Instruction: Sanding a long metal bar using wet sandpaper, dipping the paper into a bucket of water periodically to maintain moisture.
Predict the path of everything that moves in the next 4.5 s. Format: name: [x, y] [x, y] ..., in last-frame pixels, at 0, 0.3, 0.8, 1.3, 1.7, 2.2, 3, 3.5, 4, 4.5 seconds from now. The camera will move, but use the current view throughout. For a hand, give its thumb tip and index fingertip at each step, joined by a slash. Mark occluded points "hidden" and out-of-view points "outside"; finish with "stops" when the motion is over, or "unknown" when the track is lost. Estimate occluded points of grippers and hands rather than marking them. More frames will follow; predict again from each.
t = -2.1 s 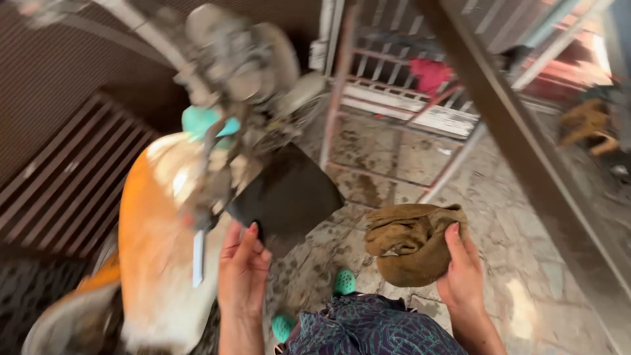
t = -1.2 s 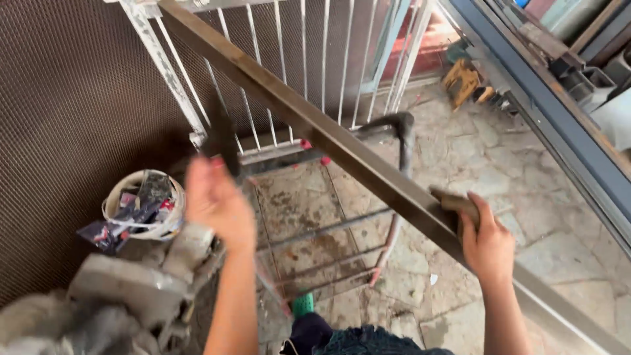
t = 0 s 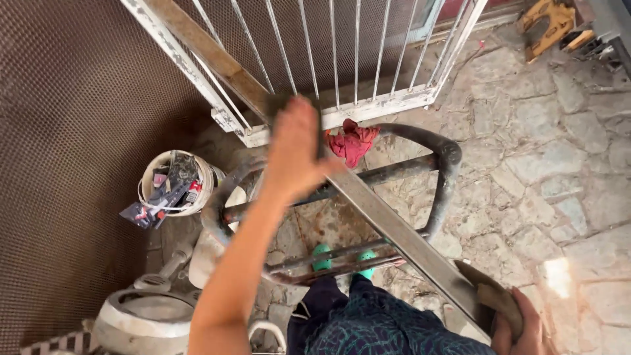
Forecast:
dark sandpaper sheet: [294, 120] [303, 158] [276, 123] [339, 196] [355, 195] [329, 165] [333, 148] [326, 150] [342, 148] [347, 163]
brown cloth rag: [493, 295] [484, 276] [442, 249] [438, 250] [434, 251] [435, 248] [431, 250] stops
left hand: [347, 169]/[311, 101] [340, 209]/[315, 141] [326, 175]/[296, 103] [366, 269]/[359, 191] [377, 255]/[372, 215] [369, 204]/[323, 156] [345, 187]/[360, 174] [331, 181]/[338, 183] [345, 176]/[359, 169] [362, 188]/[367, 189]
right hand: [503, 312]/[515, 292] [498, 286]/[513, 271] [453, 262]/[466, 244] [444, 261]/[459, 242] [440, 260]/[453, 242] [441, 258]/[453, 242] [438, 259]/[451, 243] [438, 262]/[453, 242] [441, 266]/[452, 240] [437, 267]/[450, 242]

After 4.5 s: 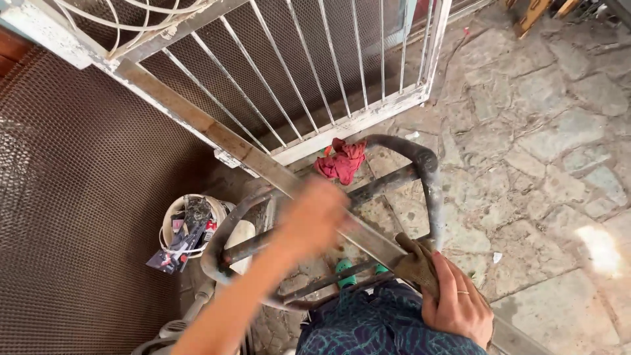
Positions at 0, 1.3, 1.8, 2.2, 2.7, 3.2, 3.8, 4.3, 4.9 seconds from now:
dark sandpaper sheet: [319, 192] [272, 193] [248, 194] [315, 215] [265, 199] [268, 179] [229, 193] [299, 233] [279, 188]
brown cloth rag: [417, 264] [430, 261] [431, 261] [428, 263] stops
left hand: [338, 214]/[344, 213] [321, 241]/[284, 185] [300, 234]/[262, 178] [333, 242]/[346, 225] [283, 213]/[289, 217] [315, 229]/[294, 191] [282, 226]/[243, 175] [337, 305]/[329, 223] [301, 234]/[306, 197]
right hand: [428, 280]/[436, 252] [438, 271]/[447, 248] [438, 271]/[446, 248] [435, 273]/[443, 250] stops

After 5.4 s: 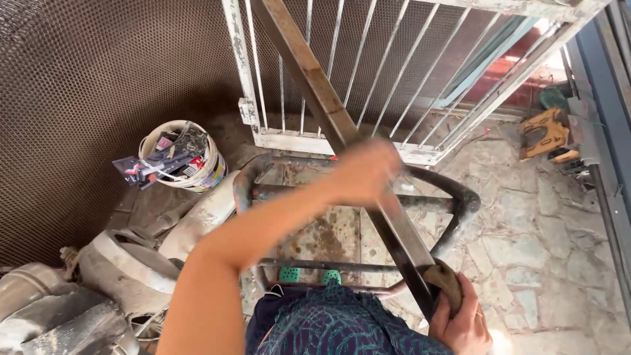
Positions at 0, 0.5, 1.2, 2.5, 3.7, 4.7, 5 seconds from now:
dark sandpaper sheet: [369, 158] [330, 126] [347, 137] [340, 140] [363, 177] [347, 139] [398, 227]
left hand: [386, 183]/[397, 175] [366, 176]/[353, 117] [375, 202]/[366, 165] [375, 188]/[362, 134] [362, 235]/[387, 181] [377, 205]/[369, 167] [411, 305]/[427, 238]

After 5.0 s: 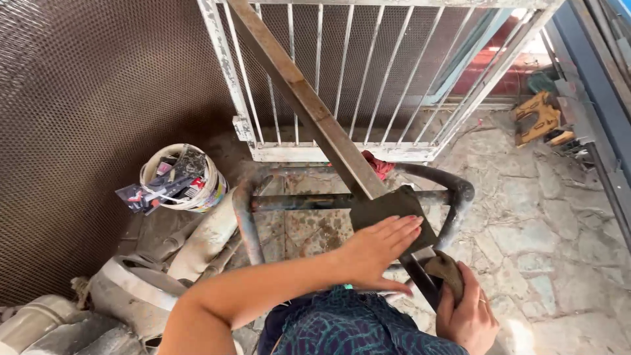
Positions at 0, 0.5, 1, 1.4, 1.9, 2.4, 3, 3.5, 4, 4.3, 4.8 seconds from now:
dark sandpaper sheet: [392, 221] [351, 166] [395, 211] [401, 216] [354, 151] [327, 120] [353, 152] [317, 122] [311, 116] [333, 132] [322, 106]
left hand: [412, 294]/[421, 229] [387, 202]/[374, 156] [411, 242]/[420, 199] [422, 245]/[428, 210] [372, 178]/[366, 156] [349, 150]/[340, 113] [376, 201]/[371, 148] [344, 169]/[330, 114] [339, 162]/[328, 126] [343, 158]/[350, 135] [360, 149]/[335, 93]

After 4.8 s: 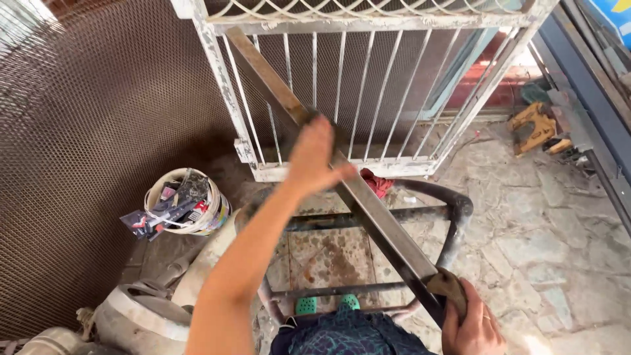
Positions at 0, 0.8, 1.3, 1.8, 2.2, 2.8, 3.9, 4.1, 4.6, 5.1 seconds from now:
dark sandpaper sheet: [317, 132] [341, 174] [324, 147] [322, 146] [347, 166] [324, 142] [368, 196] [346, 189] [315, 152] [360, 198]
left hand: [356, 171]/[330, 120] [378, 231]/[365, 160] [357, 191]/[338, 133] [364, 188]/[332, 131] [379, 214]/[361, 159] [351, 168]/[335, 158] [389, 222]/[384, 184] [370, 226]/[370, 190] [356, 181]/[330, 136] [357, 231]/[384, 197]

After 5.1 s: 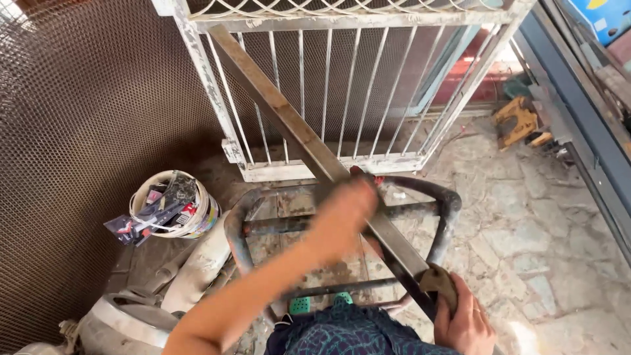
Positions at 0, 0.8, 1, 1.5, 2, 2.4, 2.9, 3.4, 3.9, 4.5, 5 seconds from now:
dark sandpaper sheet: [351, 195] [329, 180] [320, 165] [333, 178] [303, 146] [307, 147] [334, 180] [298, 135] [318, 159] [327, 158] [286, 127]
left hand: [349, 228]/[375, 193] [358, 237]/[354, 172] [350, 218]/[342, 152] [362, 232]/[356, 169] [343, 185]/[320, 134] [350, 185]/[325, 133] [367, 240]/[360, 170] [338, 177]/[318, 122] [350, 211]/[344, 152] [359, 210]/[353, 152] [328, 168]/[303, 113]

